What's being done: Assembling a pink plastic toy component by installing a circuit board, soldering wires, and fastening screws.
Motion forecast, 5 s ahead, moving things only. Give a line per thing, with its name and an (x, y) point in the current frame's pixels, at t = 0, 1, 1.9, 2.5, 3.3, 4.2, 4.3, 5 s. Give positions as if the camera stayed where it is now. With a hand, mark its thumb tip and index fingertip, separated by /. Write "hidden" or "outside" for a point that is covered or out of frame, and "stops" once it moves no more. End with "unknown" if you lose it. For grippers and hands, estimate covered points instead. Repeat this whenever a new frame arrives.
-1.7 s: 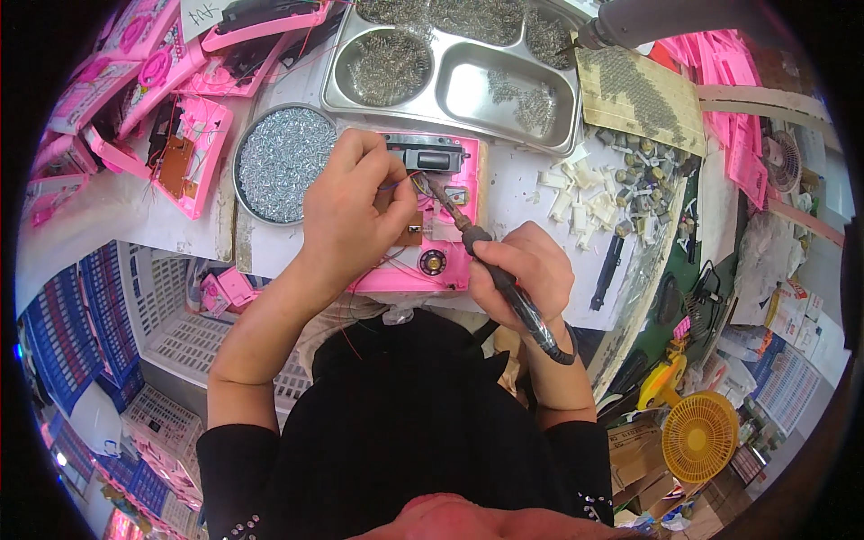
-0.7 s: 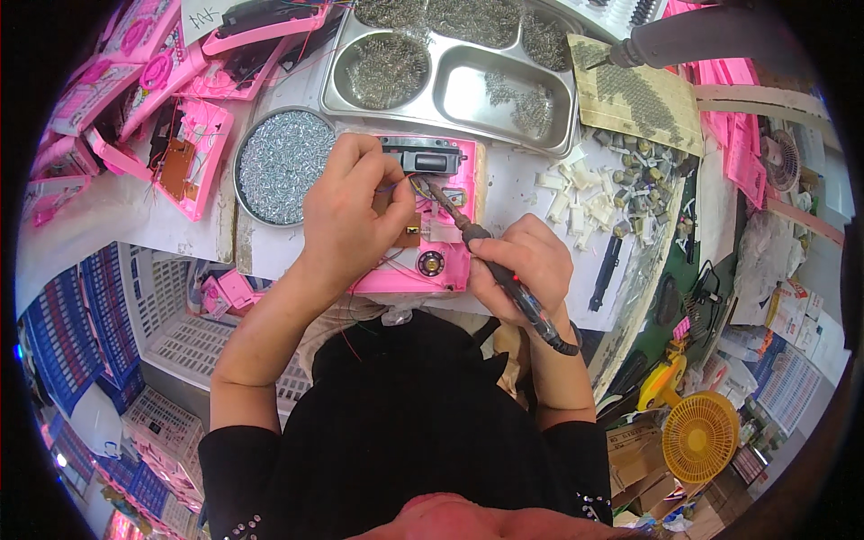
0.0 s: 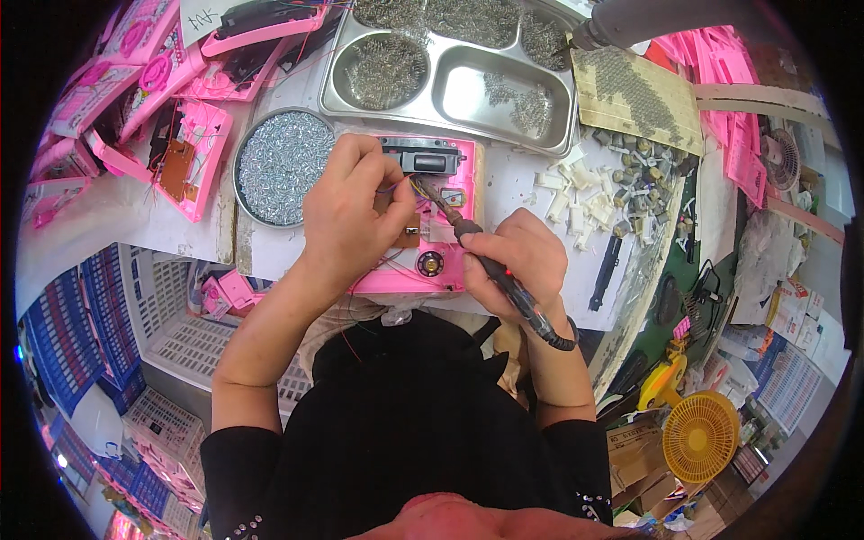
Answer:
soldering iron: (491, 265) (529, 281) (550, 290) (497, 253) (538, 315) (452, 269) (454, 269) (522, 319)
left hand: (399, 185)/(392, 177) (399, 182)/(392, 174) (427, 227)/(428, 222) (431, 237)/(435, 227) (426, 251)/(432, 241) (416, 226)/(411, 217) (416, 226)/(414, 217) (420, 250)/(422, 242)
right hand: (470, 249)/(469, 236) (506, 271)/(521, 258) (526, 277)/(544, 259) (464, 251)/(485, 217) (513, 317)/(527, 295) (432, 279)/(433, 241) (429, 282)/(436, 245) (500, 317)/(505, 299)

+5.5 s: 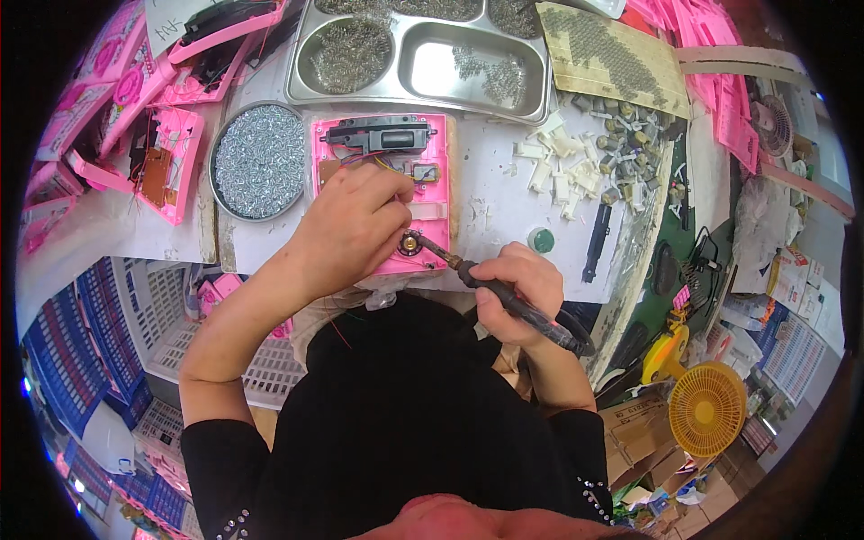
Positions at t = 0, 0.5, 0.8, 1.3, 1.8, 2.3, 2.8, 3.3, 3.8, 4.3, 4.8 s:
soldering iron: (499, 290) (496, 291) (496, 289) (524, 298) (519, 296) (512, 294) (629, 311) (597, 328) (520, 301) (510, 294) (567, 305)
right hand: (478, 288)/(478, 271) (475, 290)/(477, 268) (476, 285)/(476, 268) (502, 295)/(505, 278) (492, 293)/(494, 277) (484, 290)/(485, 270) (620, 303)/(627, 286) (574, 318)/(580, 305) (483, 296)/(491, 282) (479, 289)/(486, 277) (551, 301)/(557, 290)

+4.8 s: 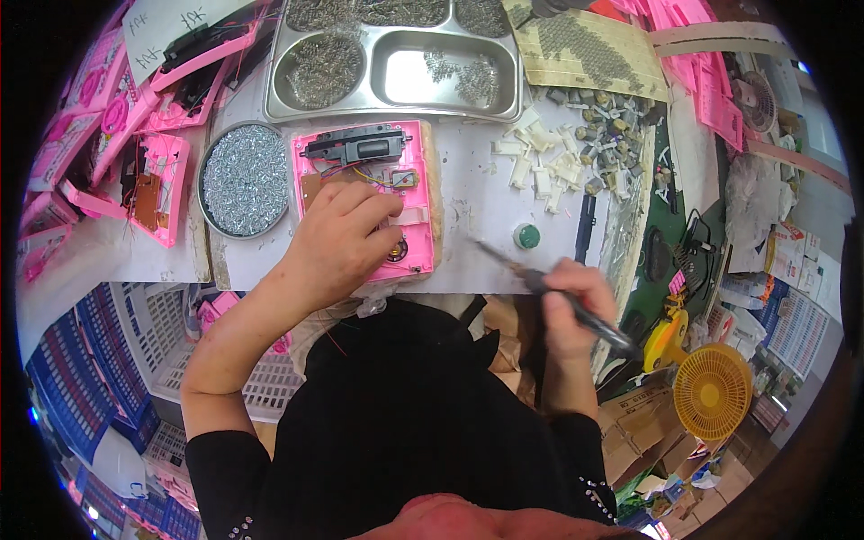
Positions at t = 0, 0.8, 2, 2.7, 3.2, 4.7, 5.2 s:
soldering iron: (556, 297) (692, 309) (688, 266) stops
brown circuit board: (315, 186) hidden (347, 189) (346, 191) (346, 190) hidden hidden
left hand: (379, 248)/(390, 234) (368, 239)/(380, 227) (366, 253)/(381, 233) (361, 247)/(371, 229) (362, 252)/(382, 228) (368, 202)/(373, 180) (378, 210)/(392, 189)
right hand: (543, 295)/(549, 283) (701, 289)/(695, 290) (415, 242)/(413, 226) (399, 255)/(389, 234) (415, 258)/(417, 245) (416, 187)/(433, 181) (423, 177)/(436, 178)

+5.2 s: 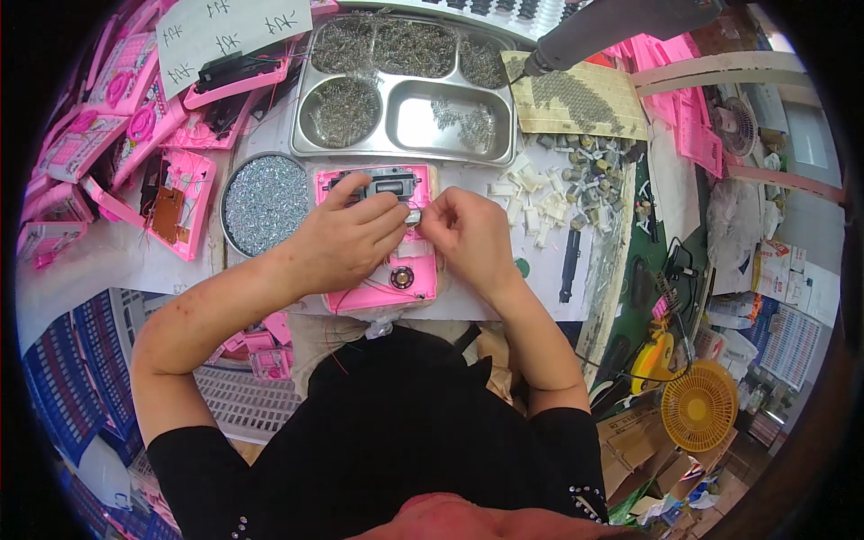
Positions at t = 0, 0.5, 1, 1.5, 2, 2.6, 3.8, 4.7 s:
pink plastic back cover: hidden hidden hidden hidden (689, 136) (693, 216) (363, 177) (378, 235)
brown circuit board: hidden hidden (373, 252) hidden hidden hidden (354, 290) hidden
left hand: (384, 243)/(397, 225) (388, 243)/(416, 217) (366, 255)/(381, 225) (365, 259)/(382, 231) (355, 268)/(376, 242) (377, 248)/(397, 225) (297, 188)/(290, 144) (343, 249)/(319, 198)
right hand: (423, 216)/(435, 216) (434, 242)/(427, 218) (419, 215)/(429, 214) (658, 132)/(659, 128) (683, 121)/(692, 116) (704, 280)/(707, 266) (407, 244)/(455, 137) (418, 269)/(431, 215)

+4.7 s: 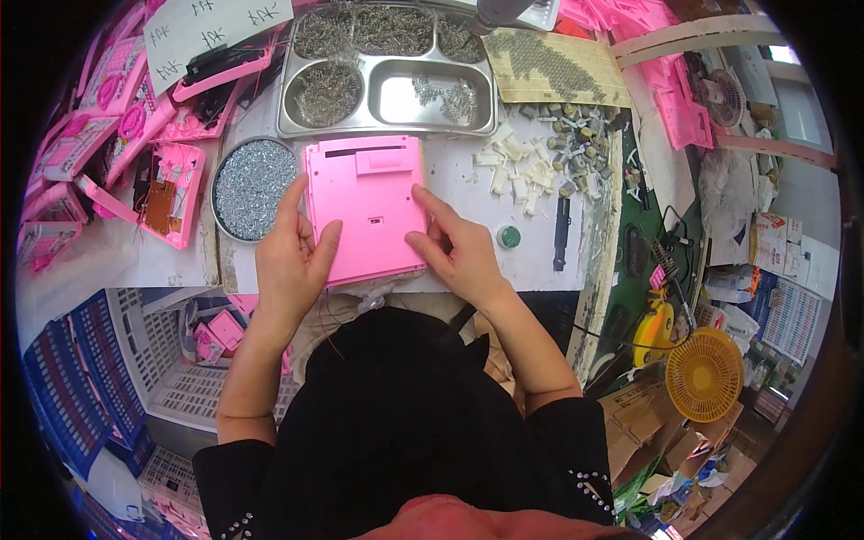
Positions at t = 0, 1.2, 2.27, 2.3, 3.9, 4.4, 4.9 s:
left hand: (332, 225)/(306, 177) (314, 228)/(300, 194) (320, 237)/(305, 202) (320, 237)/(306, 202) (239, 190)/(234, 188) (288, 177)/(282, 181) (296, 189)/(292, 185)
right hand: (408, 240)/(418, 186) (403, 257)/(409, 193) (400, 238)/(411, 185) (399, 234)/(410, 182) (260, 149)/(268, 139) (442, 187)/(450, 185) (405, 207)/(404, 198)

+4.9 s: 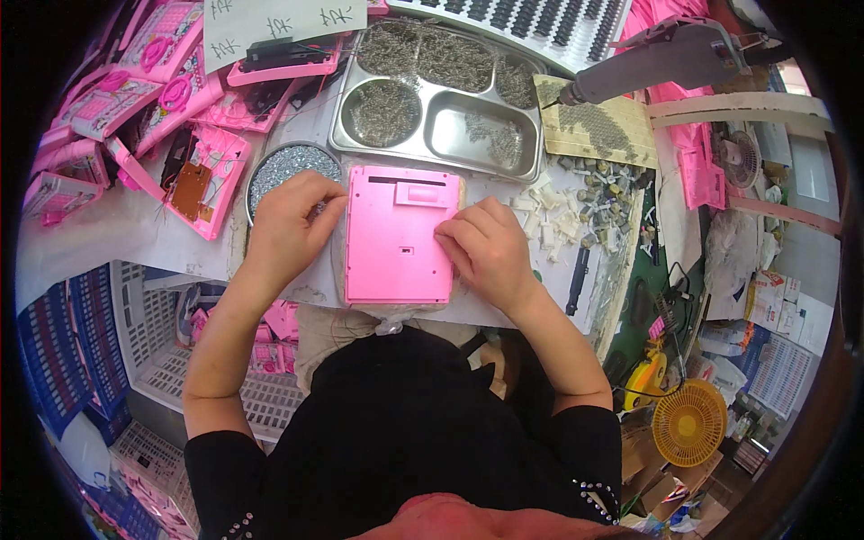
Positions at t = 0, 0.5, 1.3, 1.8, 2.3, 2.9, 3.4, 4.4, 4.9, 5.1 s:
gray electric screwdriver: (651, 63) (651, 63) (651, 63) (651, 63) (651, 63) (651, 63) (651, 63) (626, 202) (611, 338) (607, 336)
left hand: (342, 203)/(338, 198) (354, 193)/(348, 185) (274, 219)/(257, 228) (318, 197)/(308, 197) (371, 203)/(369, 199) (412, 285)/(416, 276) (306, 186)/(297, 170) (384, 273)/(381, 268) (424, 301)/(421, 292) (424, 305)/(423, 295)
right hand: (444, 240)/(445, 232) (490, 231)/(487, 215) (314, 188)/(317, 182) (360, 117)/(372, 114) (447, 180)/(449, 176) (513, 218)/(508, 203) (597, 195)/(601, 182) (522, 239)/(537, 148) (512, 369)/(516, 312) (498, 355)/(506, 312)

